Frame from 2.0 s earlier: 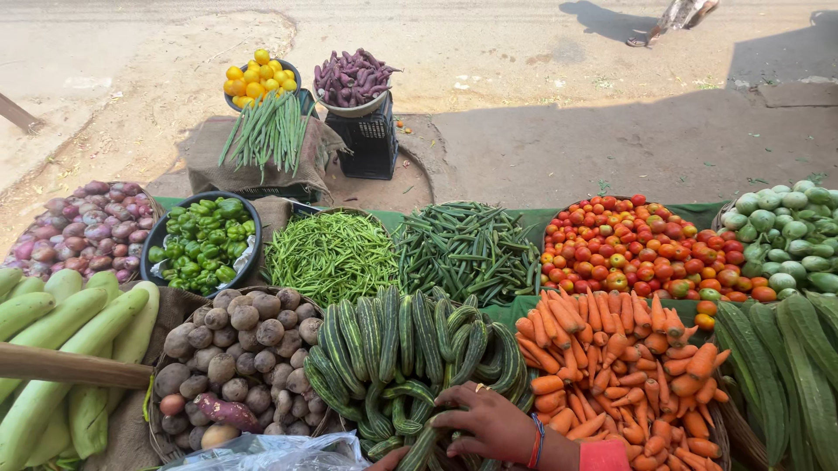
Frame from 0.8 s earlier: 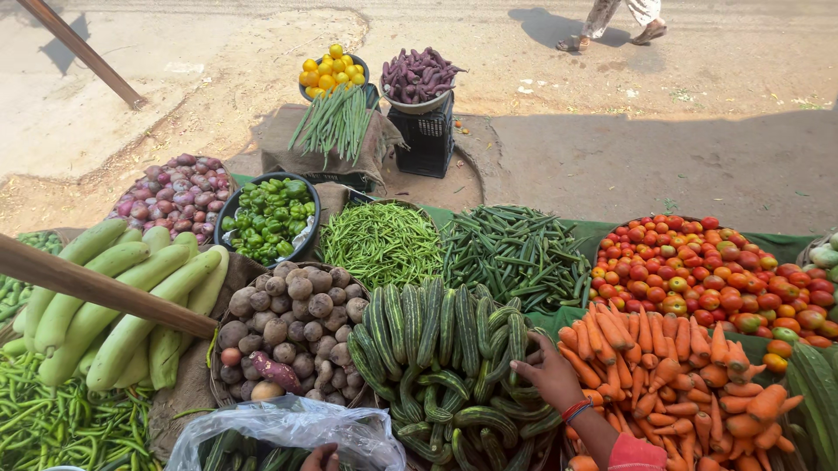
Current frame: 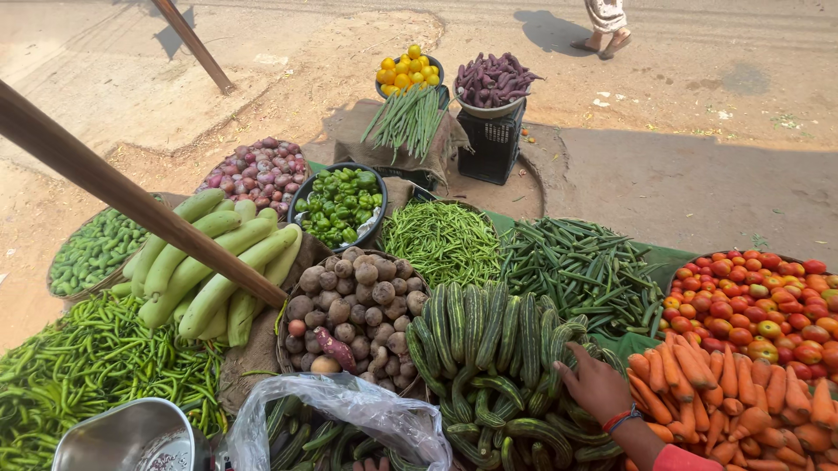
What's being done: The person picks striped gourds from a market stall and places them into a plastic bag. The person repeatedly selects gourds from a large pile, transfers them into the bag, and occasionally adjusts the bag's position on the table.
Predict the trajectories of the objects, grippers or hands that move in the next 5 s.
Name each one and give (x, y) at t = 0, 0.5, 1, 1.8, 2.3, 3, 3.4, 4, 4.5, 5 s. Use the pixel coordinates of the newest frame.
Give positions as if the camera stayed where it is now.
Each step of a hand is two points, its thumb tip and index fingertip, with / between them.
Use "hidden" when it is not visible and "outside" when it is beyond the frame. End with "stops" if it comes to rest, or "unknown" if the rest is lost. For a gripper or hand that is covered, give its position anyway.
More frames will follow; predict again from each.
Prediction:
striped green gourd: hidden hidden hidden (484, 426) (513, 394) (559, 356) (554, 364) (548, 342) (525, 330) hidden
striped green gourd: hidden hidden hidden (426, 417) (456, 428) (448, 422) (484, 430) (472, 394) (472, 382) (488, 322)
right hand: (556, 364)/(569, 341) (551, 389)/(550, 378) (530, 424)/(524, 413) (502, 430)/(492, 418) (529, 390)/(515, 363) (570, 363)/(558, 346) (567, 365)/(552, 350) (541, 336)/(559, 316) (502, 378)/(496, 367) (475, 329)/(495, 309)

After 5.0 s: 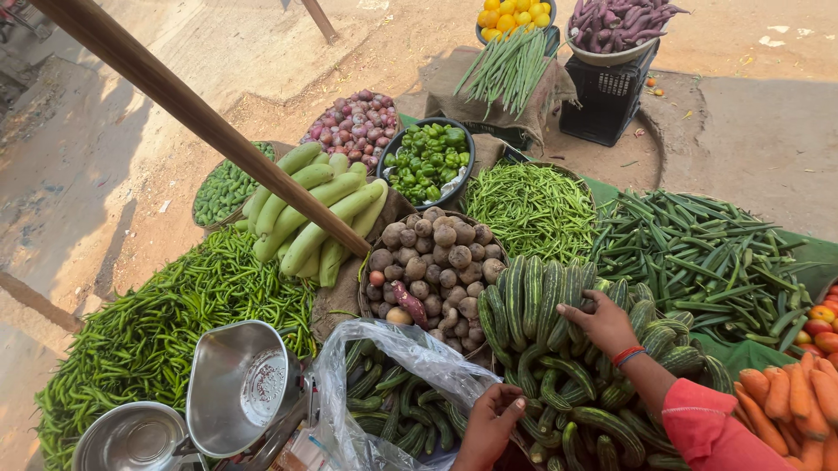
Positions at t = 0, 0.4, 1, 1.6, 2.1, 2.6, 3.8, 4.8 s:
long striped green gourd: hidden hidden hidden hidden hidden (417, 385) (601, 367) (690, 395)
pale striped gourd: hidden hidden hidden hidden hidden hidden (508, 429) (534, 425)
striped gourd with a yellow tip: hidden hidden hidden hidden hidden (372, 393) (490, 412) (506, 428)
left hand: (524, 398)/(523, 393) (412, 396)/(414, 391) (379, 399)/(376, 389) (379, 417)/(374, 402) (376, 428)/(380, 408) (399, 421)/(383, 383) (507, 428)/(502, 410) (526, 436)/(525, 413)
right hand: (555, 307)/(582, 288) (572, 313)/(585, 290) (557, 405)/(558, 398) (545, 414)/(543, 401) (549, 415)/(540, 403) (522, 418)/(516, 398) (602, 383)/(597, 343) (698, 417)/(681, 387)

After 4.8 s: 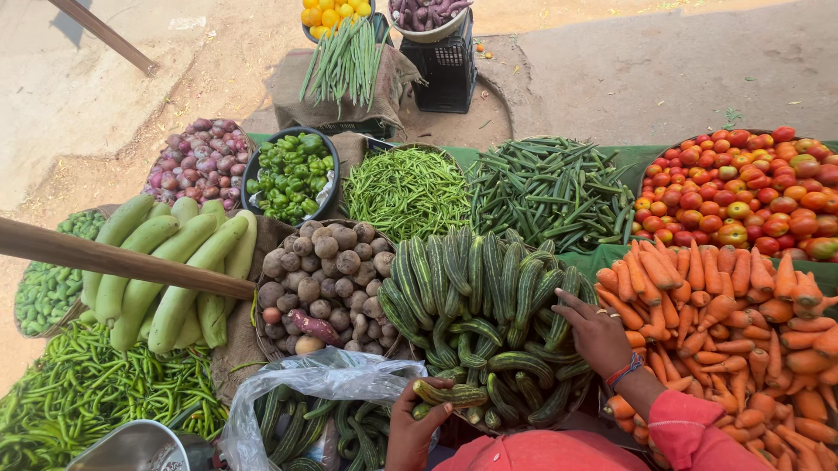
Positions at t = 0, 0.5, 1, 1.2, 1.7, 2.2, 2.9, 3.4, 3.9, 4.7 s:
pale striped gourd: (452, 392) (455, 389) (474, 377) (478, 363) (491, 328) (483, 286) (471, 268) stops
striped gourd with a yellow tip: (429, 407) (428, 410) (434, 405) (438, 404) (442, 394) (443, 384) (450, 380) (474, 388) (441, 358) (425, 347)
left hand: (448, 406)/(442, 386) (453, 409)/(441, 391) (444, 395)/(438, 383) (447, 392)/(444, 384) (461, 401)/(444, 384) (451, 397)/(438, 375) (433, 390)/(415, 373) (451, 395)/(438, 374) (427, 421)/(420, 406) (361, 428)/(339, 424)
right hand: (576, 323)/(557, 305) (572, 325)/(563, 308) (513, 364)/(501, 349) (508, 352)/(494, 331) (492, 334)/(495, 305) (473, 295)/(488, 256) (477, 370)/(466, 356) (493, 376)/(481, 389) (447, 361)/(445, 348) (447, 371)/(438, 359)

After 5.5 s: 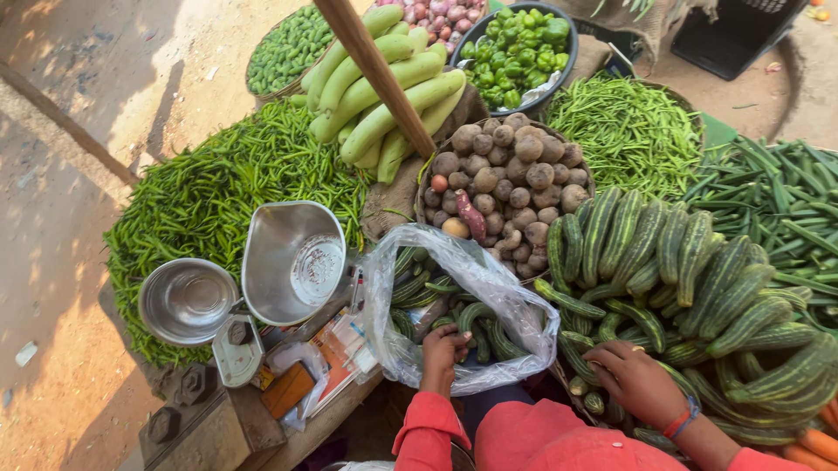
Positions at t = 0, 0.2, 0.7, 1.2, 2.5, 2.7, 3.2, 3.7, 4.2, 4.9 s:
clear plastic bag: (458, 310) (458, 310) (458, 310) (458, 310) (458, 310) (458, 310) (458, 310) (458, 310) (447, 316) (439, 319)
short striped green gourd: (467, 322) (485, 308) (642, 302) (735, 268) (715, 267) stops
striped green gourd: hidden hidden hidden hidden (454, 303) (516, 321) (604, 344) (624, 355) (580, 327) (559, 323)
left hand: (469, 329)/(461, 321) (492, 332)/(480, 318) (597, 350)/(592, 324) (561, 354)/(559, 339) (437, 311)/(420, 285) (492, 333)/(477, 302) (564, 351)/(560, 330) (575, 345)/(577, 334) (477, 364)/(481, 354) (465, 404)/(475, 396)
right hand: (595, 372)/(589, 357) (575, 361)/(569, 347) (632, 319)/(629, 303) (712, 277)/(729, 255) (619, 371)/(609, 353) (603, 363)/(597, 333) (641, 370)/(639, 343) (648, 372)/(647, 345) (596, 329)/(596, 314) (585, 336)/(581, 326)

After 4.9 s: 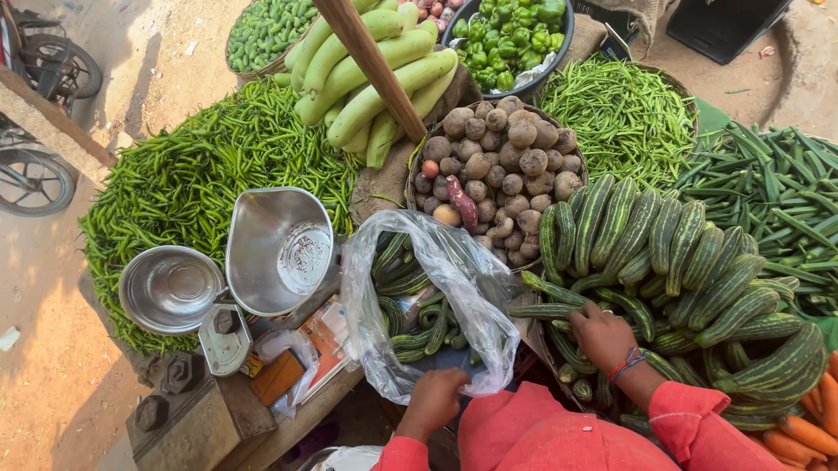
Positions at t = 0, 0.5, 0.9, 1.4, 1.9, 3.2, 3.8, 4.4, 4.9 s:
thick striped green gourd: hidden hidden hidden (391, 258) (449, 284) (564, 281) stops
hooked striped gourd: hidden hidden hidden hidden hidden (389, 253) (392, 259) (546, 338) (554, 309)
left hand: (454, 392)/(465, 384) (489, 396)/(482, 372) (452, 306)/(444, 296) (411, 279)/(409, 270) (445, 301)/(437, 276) (446, 267)/(444, 269) (395, 269)/(392, 260) (524, 342)/(536, 325) (487, 301)/(492, 296)
right hand: (574, 325)/(571, 315) (558, 319)/(566, 305) (565, 322)/(571, 310) (579, 325)/(579, 315) (598, 341)/(598, 330) (611, 354)/(612, 340) (601, 364)/(597, 348) (569, 359)/(569, 315) (576, 329)/(585, 304)

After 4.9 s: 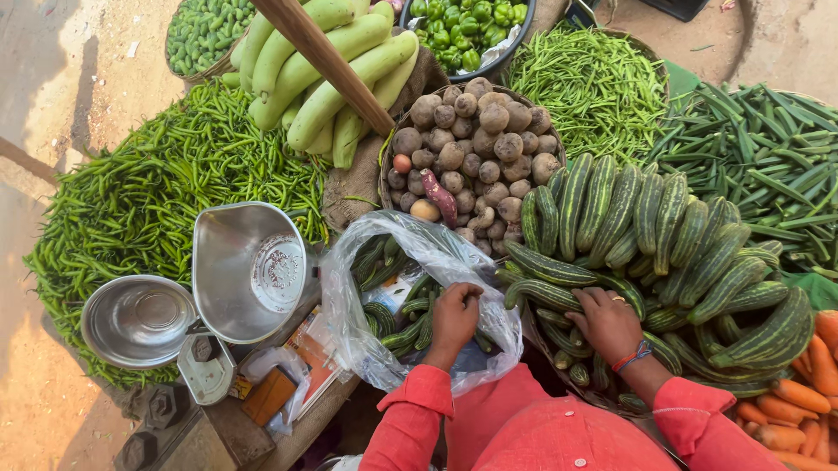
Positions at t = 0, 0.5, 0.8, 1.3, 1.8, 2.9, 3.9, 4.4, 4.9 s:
bunch of small striped gourds: hidden hidden (422, 295) (399, 327) (496, 320) (490, 328) (505, 332) (550, 337) (516, 339)
left hand: (473, 295)/(478, 289) (442, 324)/(425, 299) (441, 335)/(429, 300) (401, 320)/(391, 298) (498, 325)/(500, 290) (487, 330)/(489, 300) (499, 329)/(502, 297) (544, 334)/(551, 298) (518, 327)/(516, 307)
right hand: (566, 314)/(573, 287) (570, 309)/(570, 294) (555, 311)/(552, 300) (558, 341)/(552, 328) (522, 319)/(511, 291) (584, 312)/(596, 292) (651, 364)/(657, 349) (584, 345)/(575, 330) (619, 322)/(621, 310)

